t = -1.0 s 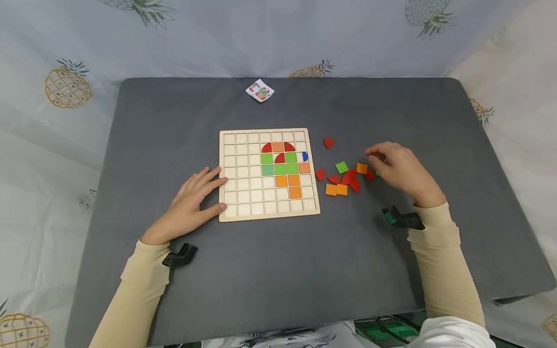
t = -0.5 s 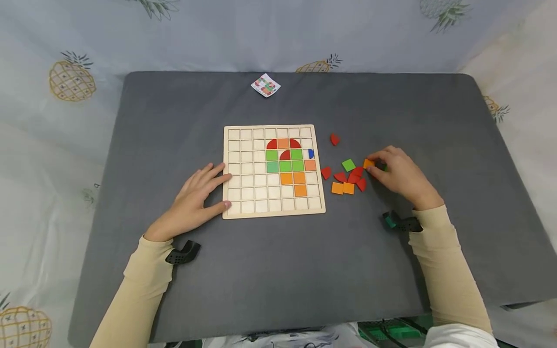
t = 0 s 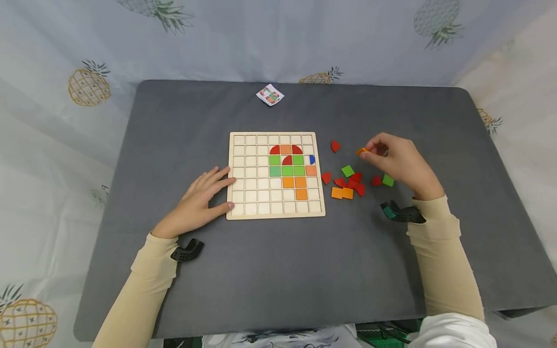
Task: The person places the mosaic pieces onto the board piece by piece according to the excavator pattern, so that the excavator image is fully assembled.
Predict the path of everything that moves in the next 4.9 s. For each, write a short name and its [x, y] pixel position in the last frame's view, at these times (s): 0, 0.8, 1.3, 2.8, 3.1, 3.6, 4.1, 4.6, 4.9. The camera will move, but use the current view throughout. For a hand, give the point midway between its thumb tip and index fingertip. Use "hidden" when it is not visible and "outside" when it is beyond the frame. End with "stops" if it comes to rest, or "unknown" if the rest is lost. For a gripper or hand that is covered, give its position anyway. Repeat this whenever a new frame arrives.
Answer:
orange square tile: [361, 151] [298, 182] [290, 194] stops
red quarter-circle tile: [356, 178] [356, 178] [356, 178] [356, 178] [356, 178] [358, 178] [360, 177] [351, 166] [340, 166]
right hand: [366, 156] [298, 179] [289, 193] [343, 157] [358, 167] [360, 175] [360, 179] [353, 169] [342, 168]

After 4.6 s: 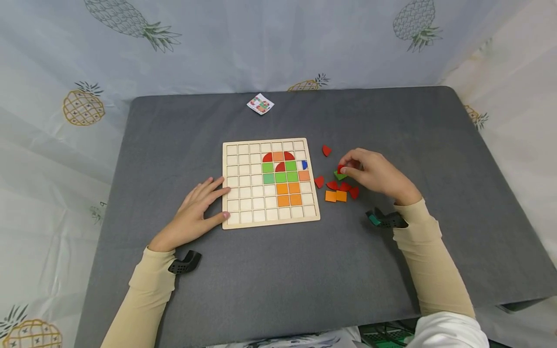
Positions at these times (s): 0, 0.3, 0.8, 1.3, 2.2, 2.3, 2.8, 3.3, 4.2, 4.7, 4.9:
red quarter-circle tile: [340, 169] [330, 170] [314, 177] [305, 187] stops
red quarter-circle tile: [319, 182] [319, 182] [319, 182] [319, 182] [319, 182] [319, 182] [320, 182] [320, 184] [313, 192] [307, 198] [307, 198]
right hand: [343, 172] [332, 171] [315, 176] [306, 188] [310, 182] [316, 175] [321, 181] [324, 183] [311, 196] [307, 201] [308, 200]

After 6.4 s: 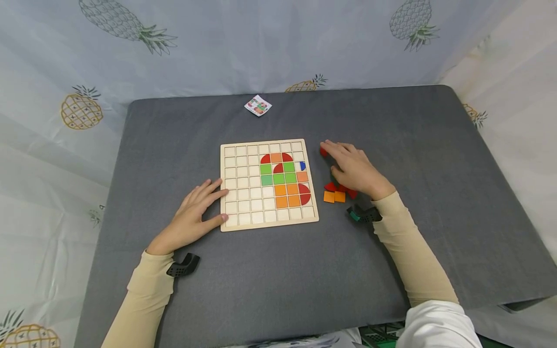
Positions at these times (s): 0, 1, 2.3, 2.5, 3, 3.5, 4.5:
red quarter-circle tile: [324, 152] [328, 167] [268, 187] [267, 190] stops
right hand: [328, 155] [329, 168] [265, 190] [262, 195] [263, 196] [268, 193] [281, 199]

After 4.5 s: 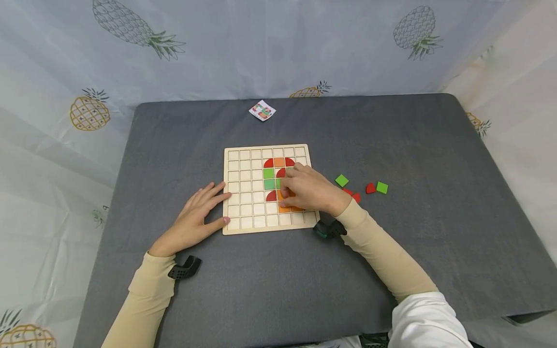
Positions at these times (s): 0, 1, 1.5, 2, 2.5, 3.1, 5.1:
red quarter-circle tile: [333, 192] [333, 192] [328, 187] [325, 175] [324, 173] [324, 172] [272, 207]
right hand: [284, 203] [325, 174] [329, 179] [330, 175] [325, 174] [321, 175] [269, 212]

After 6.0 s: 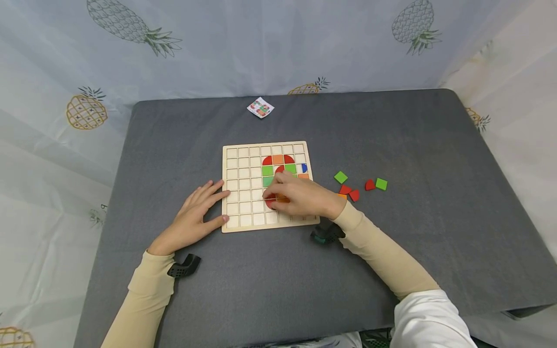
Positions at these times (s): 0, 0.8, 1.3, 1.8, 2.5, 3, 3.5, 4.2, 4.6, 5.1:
green square tile: [340, 177] [340, 177] [340, 177] [340, 177] [332, 169] stops
right hand: [268, 204] [289, 174] [323, 149] [340, 170] [333, 170] [329, 167] [329, 167] [329, 168] [328, 166] [334, 197]

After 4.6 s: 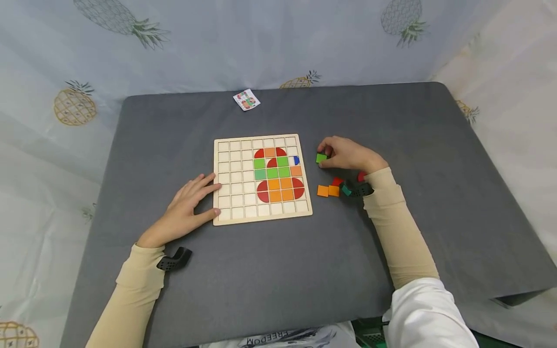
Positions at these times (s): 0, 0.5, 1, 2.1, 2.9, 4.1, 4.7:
orange square tile: [323, 190] [322, 191] [321, 180] [265, 128] [249, 152] [246, 164] [245, 165]
right hand: [320, 159] [326, 189] [321, 183] [264, 130] [250, 158] [245, 168] [245, 168]

